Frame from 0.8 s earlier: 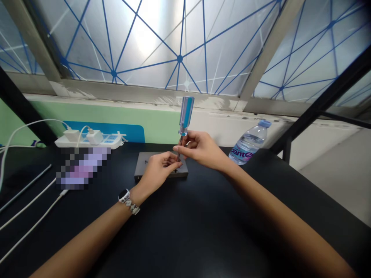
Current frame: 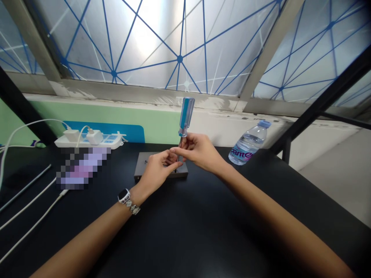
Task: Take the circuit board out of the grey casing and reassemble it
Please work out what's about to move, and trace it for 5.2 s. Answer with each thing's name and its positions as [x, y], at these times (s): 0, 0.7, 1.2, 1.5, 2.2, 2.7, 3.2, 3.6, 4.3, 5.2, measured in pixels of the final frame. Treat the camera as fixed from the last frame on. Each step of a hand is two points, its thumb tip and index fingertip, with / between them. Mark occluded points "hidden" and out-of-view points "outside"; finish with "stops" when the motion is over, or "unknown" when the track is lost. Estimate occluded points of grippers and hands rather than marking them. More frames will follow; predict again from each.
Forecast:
blue-handled screwdriver: [184, 129] [183, 129] [185, 129] [184, 130] [185, 130] [187, 131] [191, 131] [212, 121] [214, 165] [190, 121]
grey casing base with circuit board: [158, 164] [157, 165] [157, 164] [158, 164] [157, 164] [162, 163] [163, 163] [162, 163] [166, 165] [158, 181]
left hand: [183, 162]/[178, 163] [184, 163]/[177, 162] [182, 165]/[182, 162] [182, 163]/[181, 164] [180, 163]/[182, 165] [166, 175]/[175, 176] [164, 177]/[174, 177] [164, 178]/[176, 175] [181, 170]/[181, 152] [159, 158]/[166, 155]
right hand: [172, 151]/[181, 150] [175, 153]/[183, 152] [175, 150]/[177, 153] [172, 151]/[178, 151] [174, 152]/[177, 150] [176, 151]/[186, 153] [178, 141]/[197, 153] [194, 126]/[205, 144] [205, 160]/[216, 178] [181, 125]/[185, 135]

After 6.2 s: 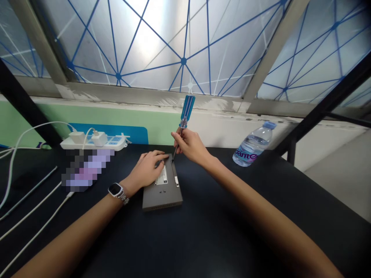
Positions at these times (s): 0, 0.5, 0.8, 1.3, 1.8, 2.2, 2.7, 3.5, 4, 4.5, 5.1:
left hand: [163, 161]/[169, 157] [164, 161]/[170, 157] [166, 161]/[170, 156] [177, 153]/[178, 159] [179, 153]/[175, 154] [182, 151]/[178, 158] [176, 154]/[177, 153] [179, 153]/[183, 155] [177, 158]/[178, 161] [179, 155]/[180, 161] [180, 155]/[177, 156]
right hand: [171, 133]/[177, 142] [169, 142]/[178, 143] [171, 140]/[174, 145] [174, 140]/[170, 142] [171, 142]/[176, 144] [171, 140]/[173, 144] [174, 141]/[174, 142] [171, 139]/[179, 142] [172, 138]/[171, 144] [172, 141]/[168, 143] [171, 144]/[173, 148]

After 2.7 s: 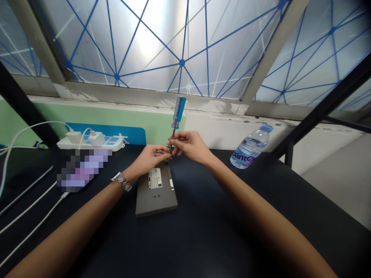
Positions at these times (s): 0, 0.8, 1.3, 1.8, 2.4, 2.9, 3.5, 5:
left hand: [172, 155]/[174, 155] [175, 155]/[179, 156] [173, 159]/[174, 162] [175, 157]/[176, 163] [177, 157]/[174, 157] [176, 158]/[178, 157] [177, 156]/[176, 162] [172, 158]/[173, 157]

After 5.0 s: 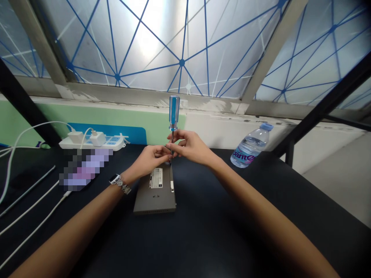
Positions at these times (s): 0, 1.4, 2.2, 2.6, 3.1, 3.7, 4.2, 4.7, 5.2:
blue-handled screwdriver: [173, 127] [208, 164] [204, 167] [205, 167] [205, 166] [206, 173] [200, 160] [202, 165] [202, 165]
grey casing base with circuit board: [156, 187] [156, 186] [156, 186] [156, 186] [156, 186] [165, 185] [166, 186] [171, 170] [169, 197]
left hand: [173, 157]/[173, 157] [168, 177]/[171, 177] [165, 175]/[169, 178] [133, 160]/[134, 162] [134, 163]/[135, 164] [159, 169]/[158, 157] [156, 171]/[150, 179] [149, 159]/[154, 166] [162, 176]/[170, 171]
right hand: [169, 146]/[169, 142] [195, 166]/[203, 164] [193, 167]/[201, 166] [193, 168]/[201, 167] [192, 168]/[197, 168] [205, 176]/[204, 174] [183, 179]/[188, 172] [187, 178]/[192, 150] [193, 191]/[187, 191]

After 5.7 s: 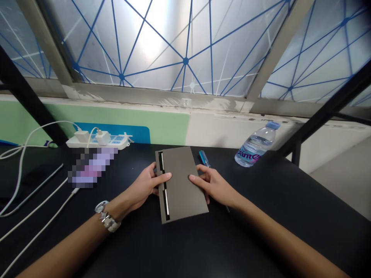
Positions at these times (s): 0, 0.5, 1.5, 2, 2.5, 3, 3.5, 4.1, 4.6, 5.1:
blue-handled screwdriver: [206, 163] [206, 163] [206, 163] [209, 172] [194, 128] [184, 129] [182, 130] [182, 131] [179, 132] [178, 131]
grey casing base with circuit board: [164, 188] [176, 190] [172, 187] [170, 187] [170, 193] [170, 198] stops
grey casing cover: [184, 183] hidden [169, 148] stops
left hand: [173, 172]/[170, 163] [173, 171]/[171, 168] [164, 172]/[158, 162] [162, 168]/[156, 158] [170, 160]/[177, 162] [178, 160]/[181, 159] [178, 160]/[179, 160] stops
right hand: [190, 174]/[190, 177] [207, 150]/[207, 142] [189, 153]/[189, 148] [203, 167]/[205, 167] [188, 121]/[193, 121] [176, 129]/[189, 129] [176, 131]/[178, 125] [176, 131]/[175, 120] [171, 134]/[187, 140] [171, 133]/[183, 141]

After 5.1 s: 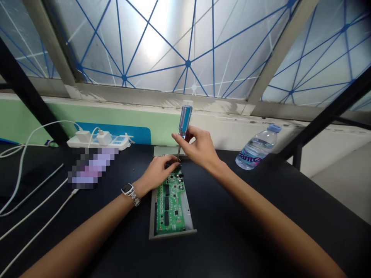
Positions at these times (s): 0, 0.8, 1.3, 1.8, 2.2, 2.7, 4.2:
left hand: [179, 164]/[181, 164] [179, 163]/[182, 164] [180, 158]/[185, 157] [183, 159]/[183, 159] [184, 158]/[181, 159] [186, 159]/[184, 161] [181, 161]/[184, 159]
right hand: [174, 135]/[185, 143] [176, 135]/[183, 143] [178, 138]/[178, 139] [179, 148]/[182, 150] [180, 149]/[178, 150] [175, 149]/[178, 147] [176, 147]/[181, 149]

